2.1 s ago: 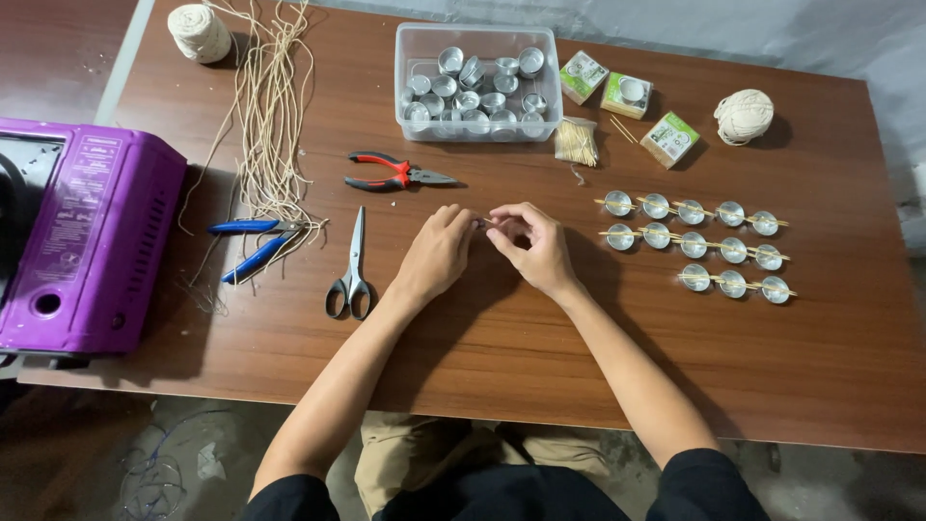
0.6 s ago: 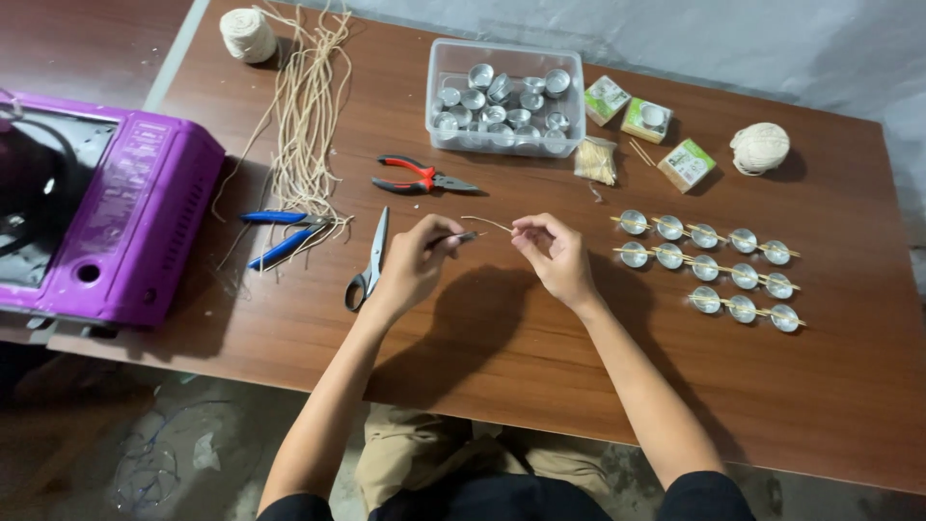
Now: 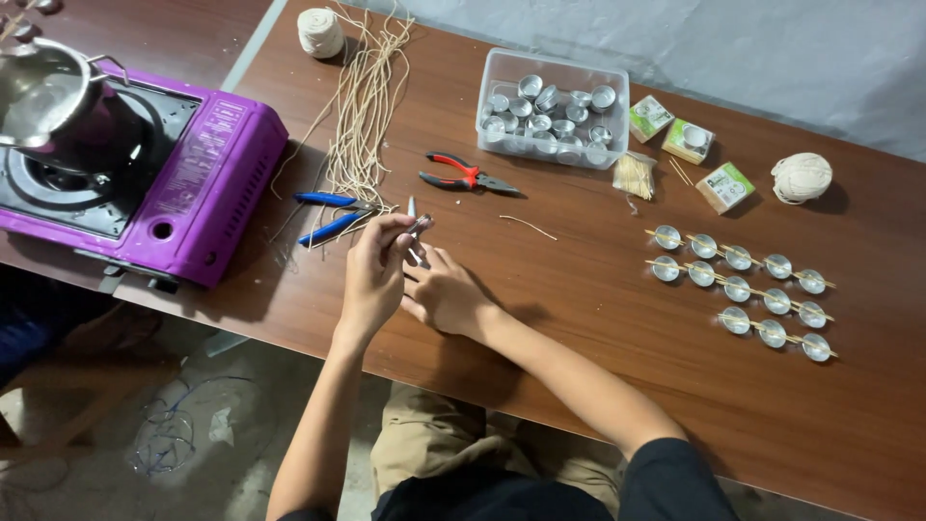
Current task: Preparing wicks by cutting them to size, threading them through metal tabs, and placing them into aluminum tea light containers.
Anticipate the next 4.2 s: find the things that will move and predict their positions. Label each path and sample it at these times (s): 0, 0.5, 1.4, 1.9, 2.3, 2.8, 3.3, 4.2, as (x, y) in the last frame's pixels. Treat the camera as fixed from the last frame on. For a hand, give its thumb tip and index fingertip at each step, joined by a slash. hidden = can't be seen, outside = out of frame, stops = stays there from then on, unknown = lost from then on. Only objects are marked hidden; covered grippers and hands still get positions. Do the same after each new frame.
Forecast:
black-handled scissors: (414, 249) (497, 281) (570, 282) (556, 279) (548, 282) (549, 281) (553, 282) (545, 288)
small slim metal tool: (415, 229) (449, 221) (509, 245) (517, 250) (515, 253) (517, 256) (509, 254) (537, 242)
left hand: (406, 231)/(414, 217) (437, 238)/(450, 207) (493, 242)/(511, 230) (501, 247)/(518, 245) (500, 248)/(515, 245) (500, 252)/(519, 248) (493, 250)/(504, 240) (525, 238)/(529, 215)
right hand: (398, 301)/(406, 290) (515, 316)/(514, 282) (562, 316)/(543, 290) (546, 301)/(532, 289) (536, 303)/(525, 299) (534, 300)/(528, 305) (543, 303)/(531, 289) (559, 266)/(573, 222)

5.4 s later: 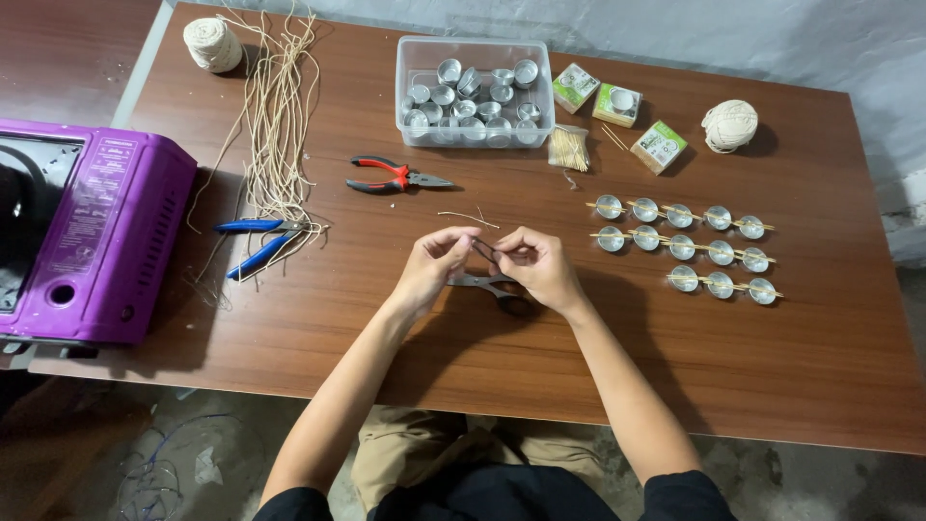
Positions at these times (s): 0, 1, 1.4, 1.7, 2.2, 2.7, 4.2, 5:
black-handled scissors: (488, 284) (488, 284) (488, 284) (488, 284) (488, 284) (488, 284) (488, 290) (399, 287)
small slim metal tool: (485, 249) (473, 249) (476, 247) (477, 247) (484, 253) (395, 244) (336, 268) (355, 278)
left hand: (469, 240)/(479, 231) (457, 235)/(458, 223) (467, 237)/(462, 219) (469, 238)/(460, 224) (473, 243)/(467, 226) (414, 249)/(393, 227) (343, 289)/(339, 274) (362, 300)/(338, 262)
right hand: (494, 259)/(495, 249) (480, 266)/(482, 245) (481, 258)/(479, 242) (468, 274)/(480, 239) (488, 257)/(487, 247) (480, 261)/(490, 240) (511, 341)/(509, 282) (400, 311)/(417, 302)

